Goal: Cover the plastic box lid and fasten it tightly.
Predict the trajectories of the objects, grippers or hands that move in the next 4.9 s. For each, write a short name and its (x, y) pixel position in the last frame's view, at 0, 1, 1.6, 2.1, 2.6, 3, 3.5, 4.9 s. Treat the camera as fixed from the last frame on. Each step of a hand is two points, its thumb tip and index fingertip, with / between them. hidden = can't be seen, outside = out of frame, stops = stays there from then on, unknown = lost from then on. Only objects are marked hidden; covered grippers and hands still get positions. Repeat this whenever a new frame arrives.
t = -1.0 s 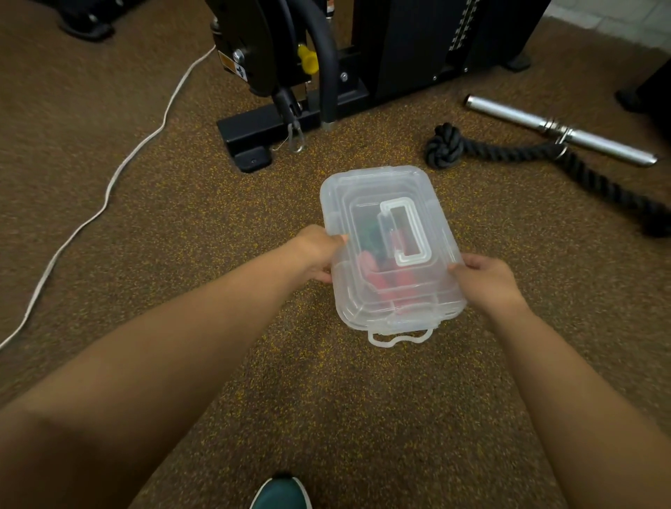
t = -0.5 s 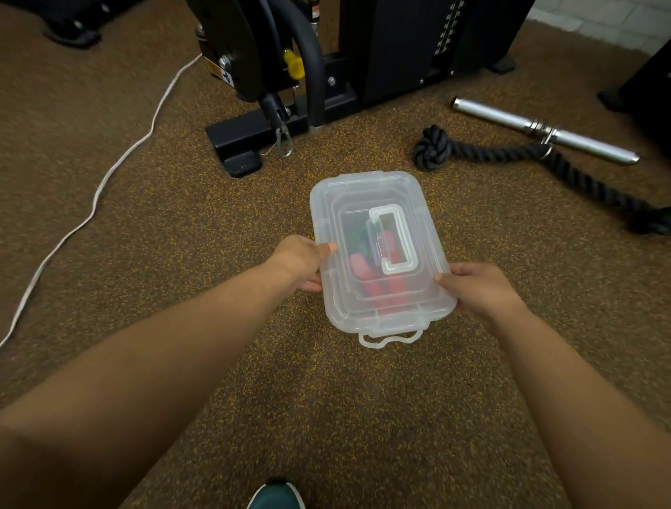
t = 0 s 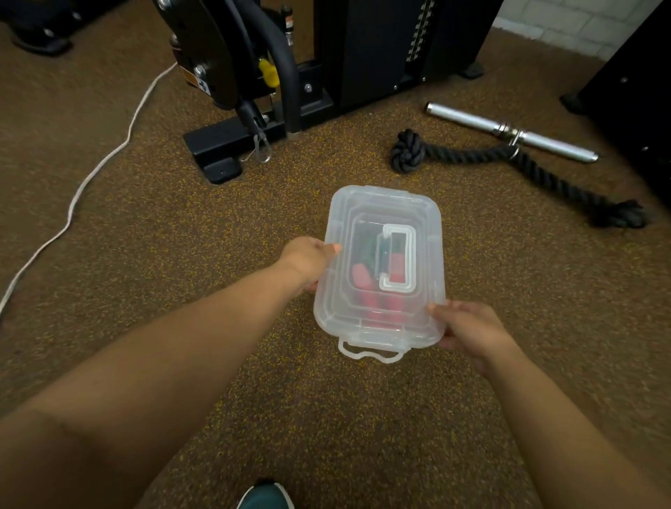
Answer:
clear plastic box with lid: (381, 269) (403, 287) (405, 287) (405, 288) (400, 287) (394, 291) (393, 293) (399, 295)
left hand: (339, 243)/(336, 250) (350, 263)/(369, 233) (354, 369)/(400, 289) (368, 354)/(403, 296) (389, 283)/(393, 241) (417, 204)/(392, 194) (433, 209)/(416, 200) (423, 210)/(424, 192)
right hand: (427, 308)/(428, 307) (438, 335)/(440, 330) (439, 332)/(408, 344) (439, 331)/(408, 349) (450, 288)/(468, 265) (462, 243)/(458, 247) (463, 241)/(458, 241) (437, 219)/(436, 203)

